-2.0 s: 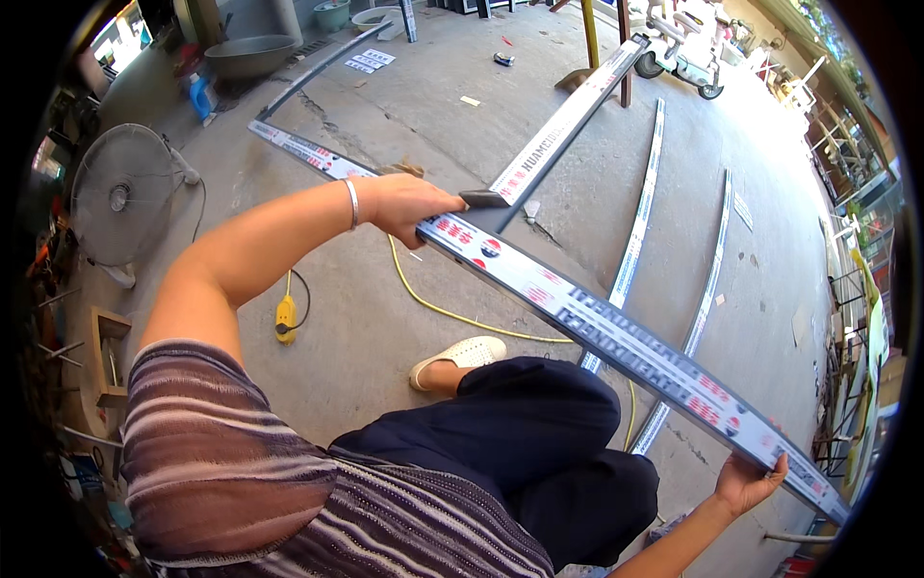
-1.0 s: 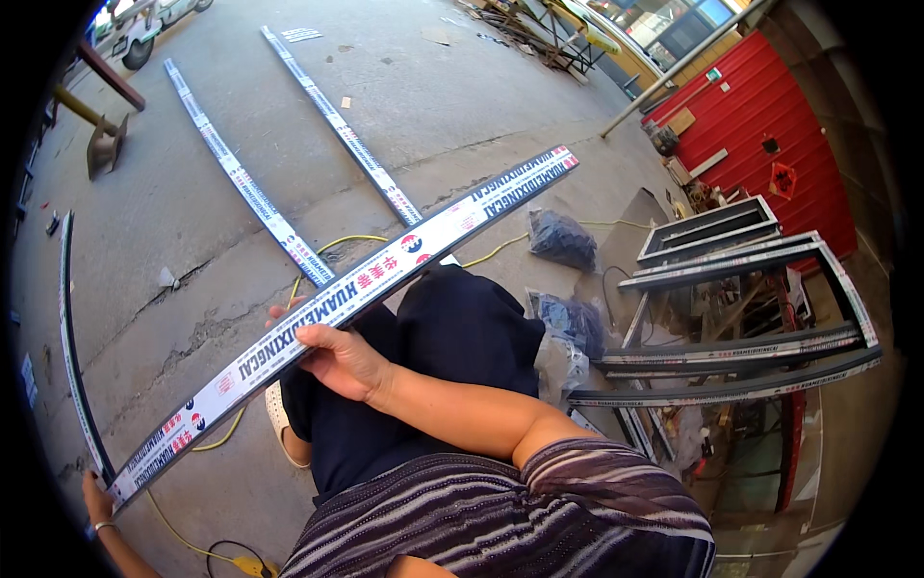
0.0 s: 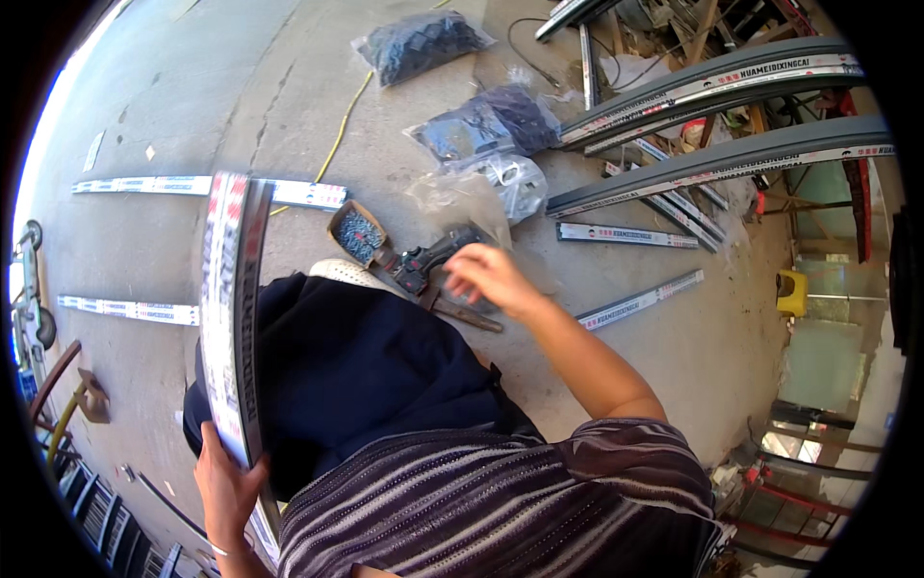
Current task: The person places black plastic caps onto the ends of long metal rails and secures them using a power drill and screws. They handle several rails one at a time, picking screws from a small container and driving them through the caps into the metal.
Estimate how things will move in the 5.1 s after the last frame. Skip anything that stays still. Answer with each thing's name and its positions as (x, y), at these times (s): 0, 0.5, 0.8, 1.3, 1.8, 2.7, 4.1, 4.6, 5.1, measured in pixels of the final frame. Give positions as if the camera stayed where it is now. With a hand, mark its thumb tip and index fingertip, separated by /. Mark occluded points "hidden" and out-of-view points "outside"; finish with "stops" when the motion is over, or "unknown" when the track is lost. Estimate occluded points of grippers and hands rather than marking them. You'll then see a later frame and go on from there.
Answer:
long metal rail with printed film: (231, 368) (240, 380) (255, 381) (290, 383) (299, 391) (243, 312) (256, 302) stops
black plastic end cap: hidden hidden hidden hidden hidden (332, 159) (292, 182) (286, 189) (287, 190)
left hand: (258, 459)/(218, 431) (280, 472)/(231, 448) (285, 474)/(234, 449) (289, 482)/(243, 449) (291, 471)/(251, 447) (270, 335)/(214, 271) (285, 324)/(238, 271) stops
right hand: (453, 262)/(446, 268) (432, 173)/(437, 167) (434, 206)/(442, 210) (455, 164)/(457, 160) (460, 159)/(466, 152) (316, 167)/(313, 131) (304, 142)/(290, 152) (290, 164)/(285, 164) (285, 178)/(285, 166)

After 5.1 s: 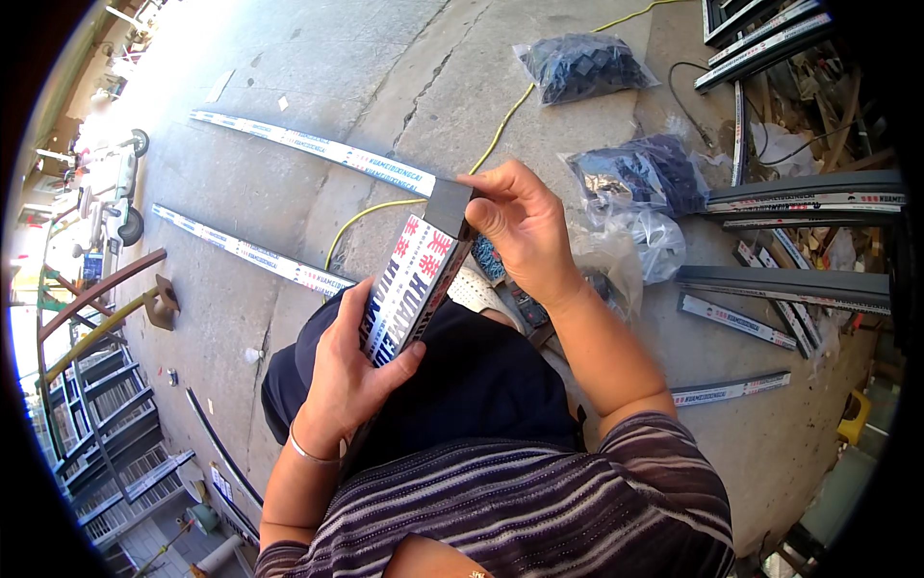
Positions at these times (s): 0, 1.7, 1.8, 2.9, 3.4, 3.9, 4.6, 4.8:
long metal rail with printed film: (390, 321) (375, 421) stops
black plastic end cap: (449, 207) (433, 235) (433, 235) (433, 235) (433, 235) hidden hidden hidden
short metal rail with printed film: (718, 392) (718, 392) (718, 392) (718, 392) (715, 392) (732, 410) hidden (89, 156)
left hand: (420, 347)/(379, 281) (381, 381)/(327, 299) (299, 454)/(304, 439) outside unknown
right hand: (461, 208)/(459, 190) (491, 278)/(497, 229) (519, 266)/(516, 252) (634, 361)/(639, 358) (663, 388)/(659, 406) (705, 378)/(692, 386) (858, 247)/(856, 163) (147, 281)/(155, 208)

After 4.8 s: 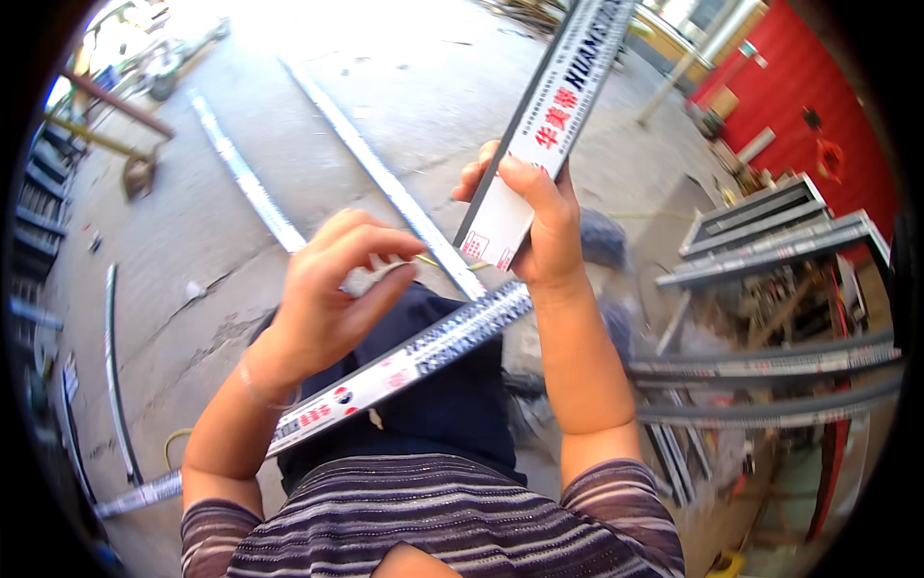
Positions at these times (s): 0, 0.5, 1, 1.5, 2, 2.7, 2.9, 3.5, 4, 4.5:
short metal rail with printed film: (560, 108) (307, 109) (319, 117) (319, 126) (269, 126) (273, 143) (270, 147) (268, 146) (277, 151) (370, 133)
left hand: (385, 271)/(394, 248) (367, 274)/(348, 252) (357, 270)/(352, 263) (302, 181)/(295, 175) (294, 128)/(302, 141) (292, 149)/(305, 158) (286, 148)/(302, 146) (284, 151)/(301, 152) (298, 165)/(315, 149) (407, 157)/(418, 127)
right hand: (523, 165)/(515, 141) (371, 129)/(331, 158) (372, 146)/(341, 166) (365, 153)/(333, 177) (329, 197)/(331, 172) (325, 290)/(326, 277) (330, 293)/(329, 273) (336, 284)/(331, 274) (372, 204)/(379, 204) (564, 295)/(548, 289)

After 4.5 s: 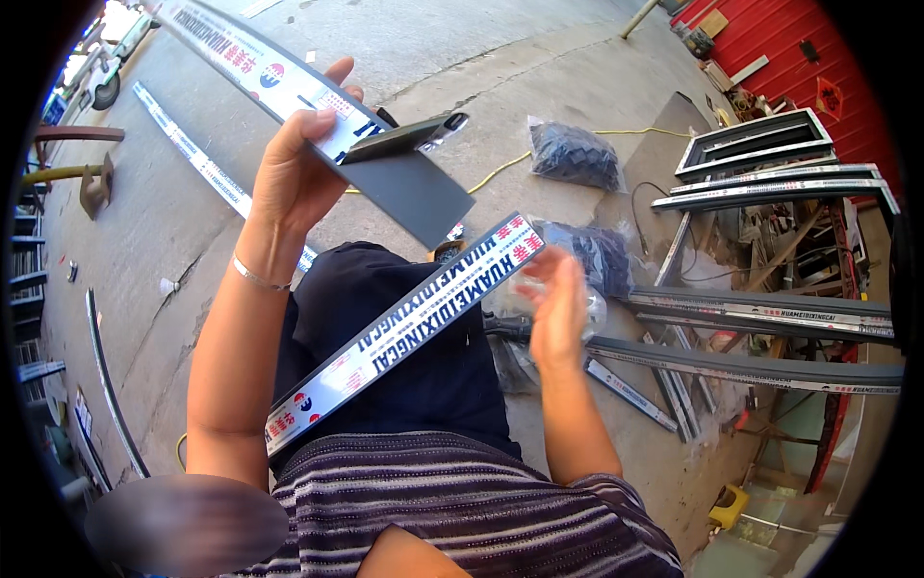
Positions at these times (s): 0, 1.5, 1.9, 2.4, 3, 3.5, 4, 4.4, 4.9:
long metal rail with printed film: (368, 354) (374, 349) (323, 338) (292, 326) (285, 336) (283, 371) (277, 366) (276, 359) (277, 358)
black plastic end cap: hidden hidden hidden (492, 234) (460, 236) (464, 259) stops
short metal rail with printed film: (289, 90) (375, 110) (386, 122) (395, 137) (397, 134) (408, 148) (415, 145) stops
left hand: (334, 111)/(357, 68) (419, 129)/(439, 122) (412, 113)/(428, 124) (412, 117)/(428, 124) (409, 118)/(427, 126) (415, 121)/(433, 130) (424, 124)/(439, 131) (421, 120)/(438, 129) (414, 118)/(433, 129)
right hand: (562, 258)/(542, 248) (463, 277)/(474, 241) (447, 270)/(462, 240) (463, 286)/(472, 243) (472, 304)/(474, 287) (445, 261)/(442, 264) (458, 249)/(457, 247) (442, 254)/(443, 254) (442, 266)/(441, 265)

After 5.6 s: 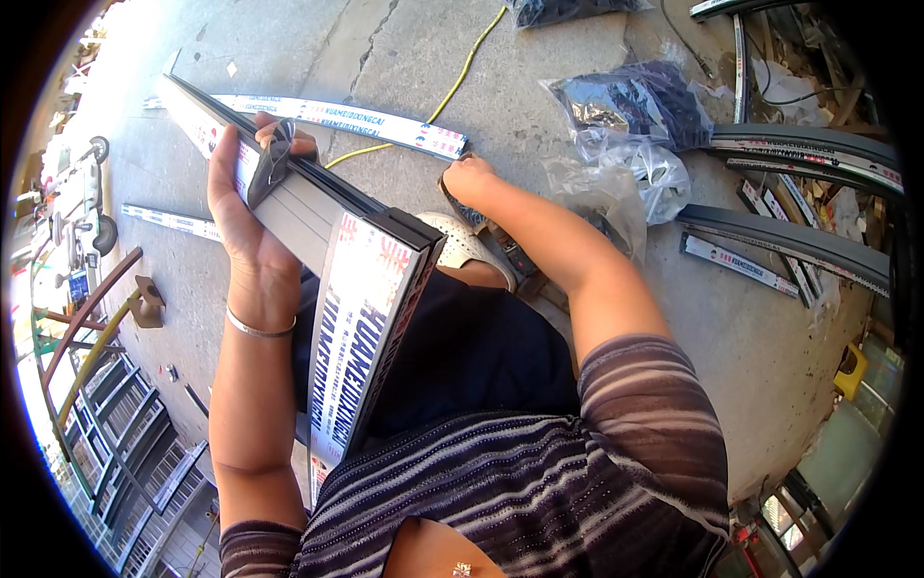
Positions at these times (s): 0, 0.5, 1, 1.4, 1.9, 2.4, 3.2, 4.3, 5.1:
long metal rail with printed film: (354, 351) (357, 355) (351, 359) (350, 366) (348, 346) (350, 351) (365, 368) (353, 377) (362, 371)
black plastic end cap: (413, 228) (418, 226) (422, 207) (435, 214) hidden hidden hidden hidden hidden
short metal rail with printed film: (245, 152) (248, 157) (236, 161) (242, 159) (241, 151) (241, 156) (244, 158) (223, 169) (238, 171)
cordless power drill: (517, 254) (517, 254) (517, 254) (541, 263) (639, 440) (629, 466) (641, 504) (552, 454) (554, 416)
small metal screw: hidden hidden hidden hidden (513, 212) (437, 253) hidden hidden hidden
left hand: (236, 127)/(265, 116) (229, 130)/(261, 116) (230, 132)/(264, 115) (236, 135)/(270, 120) (241, 127)/(275, 111) (238, 127)/(269, 113) (248, 128)/(278, 114) (226, 144)/(258, 133) (219, 156)/(257, 136)
right hand: (461, 185)/(461, 183) (483, 196)/(484, 187) (549, 237)/(529, 216) (555, 254)/(543, 223) (584, 337)/(601, 311) (583, 376)/(584, 348) (594, 392)/(592, 352) (555, 389)/(563, 354) (548, 362)/(551, 339)

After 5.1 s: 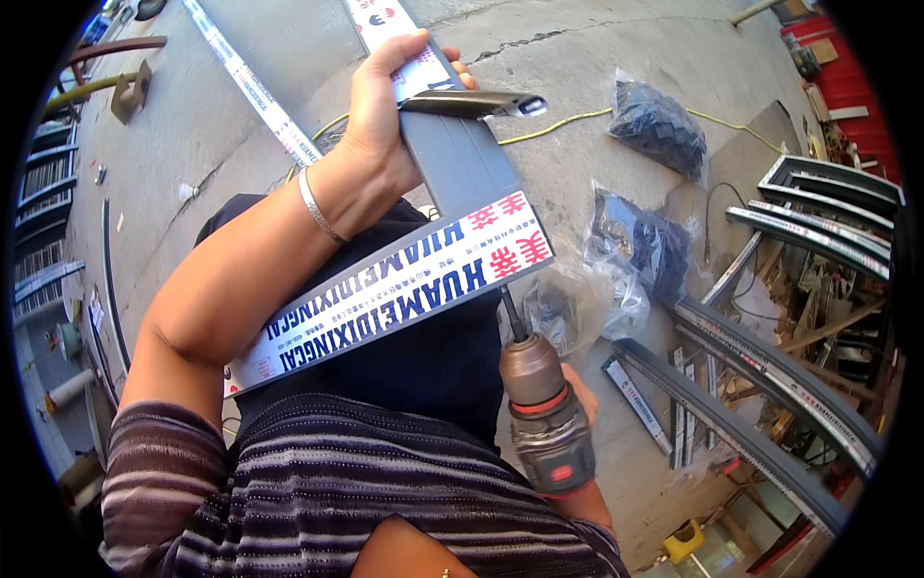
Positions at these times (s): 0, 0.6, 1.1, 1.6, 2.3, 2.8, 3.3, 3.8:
long metal rail with printed film: (368, 306) (359, 301) (349, 295) (341, 282) (329, 312) (332, 314) (351, 314) (244, 368)
short metal rail with printed film: (411, 58) (396, 63) (380, 66) (379, 57) (377, 64) (374, 69) (388, 61) (370, 38)
cordless power drill: (546, 422) (541, 414) (515, 419) (503, 412) (523, 310) (507, 289) (560, 290) hidden
left hand: (417, 32)/(451, 51) (402, 32)/(440, 50) (393, 30)/(420, 44) (394, 32)/(419, 45) (403, 47)/(426, 63) (393, 54)/(436, 70) (380, 55)/(422, 75) (142, 380)/(150, 391)
right hand: (513, 387)/(526, 370) (517, 389)/(532, 375) (502, 392)/(516, 378) (498, 385)/(512, 362) (522, 332)/(542, 302) (518, 306)/(525, 281) (436, 317)/(441, 247) (472, 266)/(450, 202)

